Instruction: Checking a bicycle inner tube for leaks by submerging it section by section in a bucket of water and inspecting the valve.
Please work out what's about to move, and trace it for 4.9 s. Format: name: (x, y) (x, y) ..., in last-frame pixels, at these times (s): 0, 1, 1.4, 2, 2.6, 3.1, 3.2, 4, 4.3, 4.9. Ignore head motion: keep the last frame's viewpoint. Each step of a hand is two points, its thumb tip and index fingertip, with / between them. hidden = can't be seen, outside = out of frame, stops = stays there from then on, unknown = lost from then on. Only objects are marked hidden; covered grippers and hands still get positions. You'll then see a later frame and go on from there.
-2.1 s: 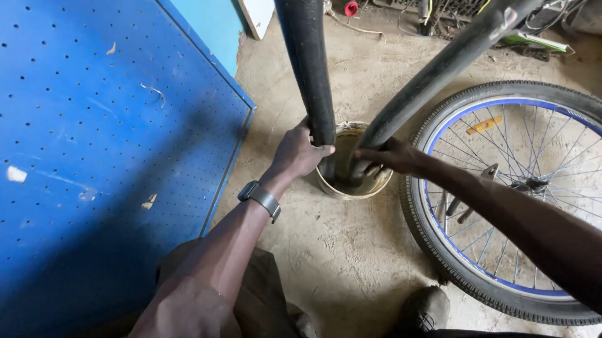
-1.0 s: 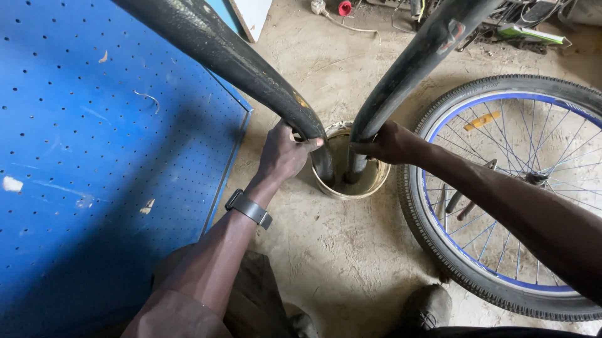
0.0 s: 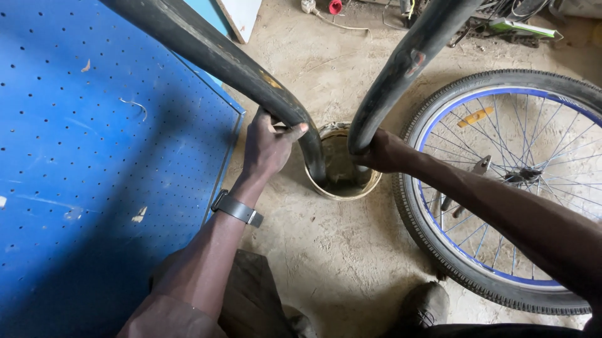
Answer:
black bicycle inner tube: (288, 109) (298, 118) (296, 120) (287, 117) (286, 114) (295, 114) (295, 117) (289, 114) stops
left hand: (308, 125)/(290, 109) (318, 153)/(304, 136) (319, 153)/(303, 139) (314, 150)/(298, 139) (302, 133)/(284, 122) (314, 137)/(290, 115) (316, 149)/(297, 128) (304, 133)/(288, 120) (306, 132)/(289, 122) (314, 127)/(287, 106)
right hand: (347, 162)/(359, 147) (346, 162)/(349, 154) (346, 154)/(354, 148) (350, 152)/(363, 139) (353, 157)/(358, 143) (347, 157)/(346, 147) (348, 149)/(353, 148) (345, 160)/(357, 148) (345, 162)/(348, 146) (348, 170)/(349, 165)

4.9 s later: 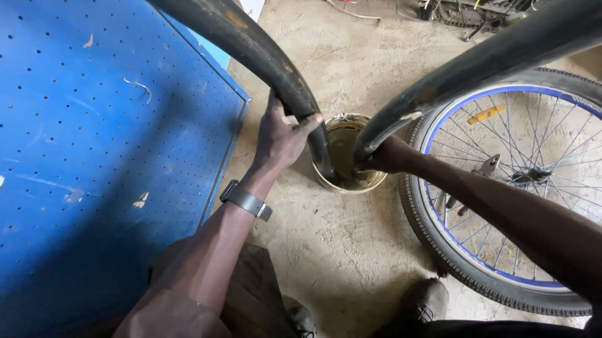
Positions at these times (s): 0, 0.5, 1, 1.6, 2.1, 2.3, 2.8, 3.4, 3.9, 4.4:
black bicycle inner tube: (299, 100) (308, 108) (303, 111) (302, 113) (305, 108) (310, 108) (304, 99) (293, 95) (298, 103) (307, 114)
left hand: (324, 117)/(297, 95) (329, 132)/(305, 114) (330, 135)/(307, 123) (330, 140)/(315, 131) (333, 135)/(314, 130) (336, 133)/(312, 124) (328, 121)/(301, 108) (316, 105)/(286, 93) (322, 116)/(294, 104) (329, 143)/(309, 128)
right hand: (355, 164)/(356, 158) (369, 121)/(385, 121) (366, 130)/(380, 121) (366, 135)/(380, 121) (368, 136)/(379, 121) (372, 110)/(374, 118) (383, 98)/(396, 98) (364, 125)/(382, 121) (360, 139)/(378, 133) (373, 112)/(377, 117)

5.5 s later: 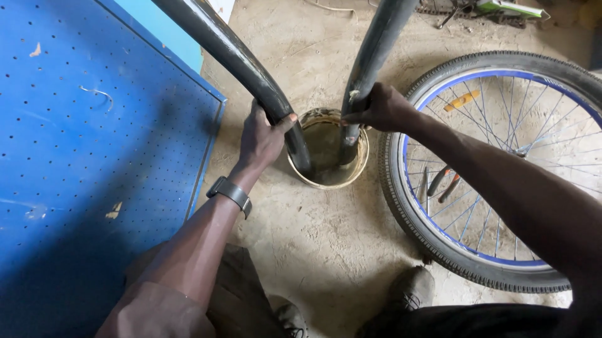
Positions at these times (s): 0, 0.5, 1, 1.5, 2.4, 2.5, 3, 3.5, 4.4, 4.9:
black bicycle inner tube: (275, 101) (270, 91) (280, 102) (277, 96) (271, 95) (270, 96) (273, 98) (282, 103) (282, 101) (294, 102)
left hand: (296, 115)/(272, 100) (288, 102)/(266, 90) (303, 138)/(281, 112) (300, 129)/(277, 107) (289, 113)/(265, 92) (289, 114)/(263, 89) (285, 113)/(258, 88) (314, 151)/(289, 122) (299, 139)/(286, 121) (305, 139)/(282, 108)
right hand: (335, 124)/(350, 114) (329, 130)/(342, 126) (334, 127)/(346, 130) (334, 135)/(347, 133) (330, 147)/(344, 143) (329, 149)/(343, 143) (329, 148)/(343, 144) (323, 146)/(340, 134) (330, 134)/(341, 123) (333, 137)/(342, 128)

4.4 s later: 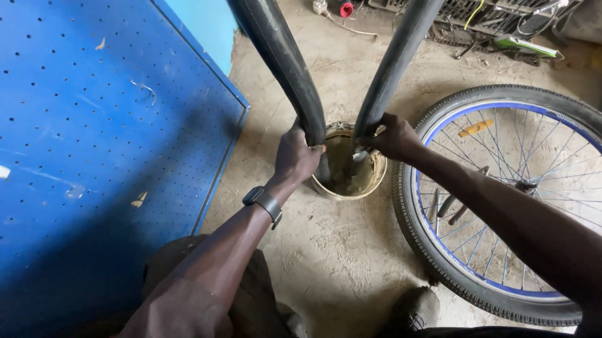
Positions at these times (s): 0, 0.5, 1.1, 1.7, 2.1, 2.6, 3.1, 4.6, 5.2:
black bicycle inner tube: (310, 111) (321, 113) (307, 115) (302, 113) (302, 114) (328, 98) (324, 102) (302, 105) (301, 107)
left hand: (325, 148)/(312, 130) (331, 148)/(311, 118) (323, 134)/(305, 117) (318, 130)/(297, 110) (331, 154)/(313, 142) (331, 140)/(321, 121) (332, 136)/(323, 119) (319, 125)/(314, 106) (318, 127)/(310, 106)
right hand: (353, 146)/(363, 137) (354, 150)/(363, 142) (349, 159)/(361, 152) (347, 163)/(358, 156) (350, 156)/(364, 148) (436, 96)/(427, 105) (468, 101)/(436, 113) (372, 150)/(385, 140) (368, 153)/(379, 140)

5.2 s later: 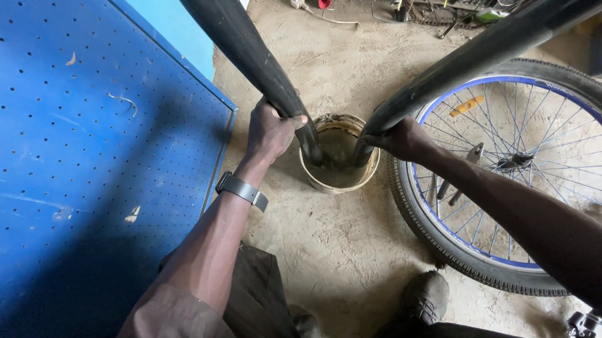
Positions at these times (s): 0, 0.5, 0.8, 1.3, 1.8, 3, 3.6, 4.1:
black bicycle inner tube: (286, 101) (289, 109) (289, 109) (290, 117) (292, 117) (292, 117) (291, 116) (292, 112)
left hand: (306, 120)/(295, 99) (311, 135)/(295, 122) (311, 131)/(301, 122) (318, 139)/(312, 137) (318, 142)/(310, 138) (318, 142)/(311, 139) (318, 142)/(311, 138) (317, 136)/(308, 131)
right hand: (359, 141)/(369, 127) (381, 106)/(382, 100) (412, 58)/(412, 68) (389, 72)/(391, 77) (391, 67)/(395, 76) (390, 68)/(396, 77) (388, 69)/(394, 77) (387, 75)/(396, 79)

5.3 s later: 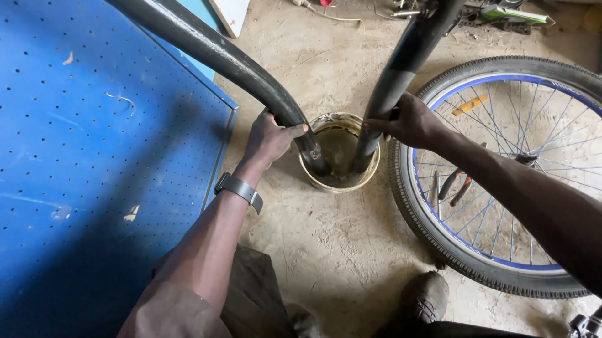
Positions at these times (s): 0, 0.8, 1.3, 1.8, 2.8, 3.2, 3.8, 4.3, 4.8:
left hand: (306, 130)/(288, 119) (308, 131)/(292, 123) (306, 124)/(295, 117) (296, 116)/(291, 115) (305, 140)/(285, 125) (308, 132)/(291, 124) (308, 126)/(288, 120) (305, 127)/(286, 123) (298, 122)/(281, 109)
right hand: (368, 123)/(374, 114) (369, 127)/(373, 119) (408, 59)/(415, 61) (382, 76)/(387, 66) (365, 110)/(376, 99) (359, 118)/(371, 105) (360, 117)/(372, 104) (358, 121)/(370, 108) (354, 142)/(368, 128)

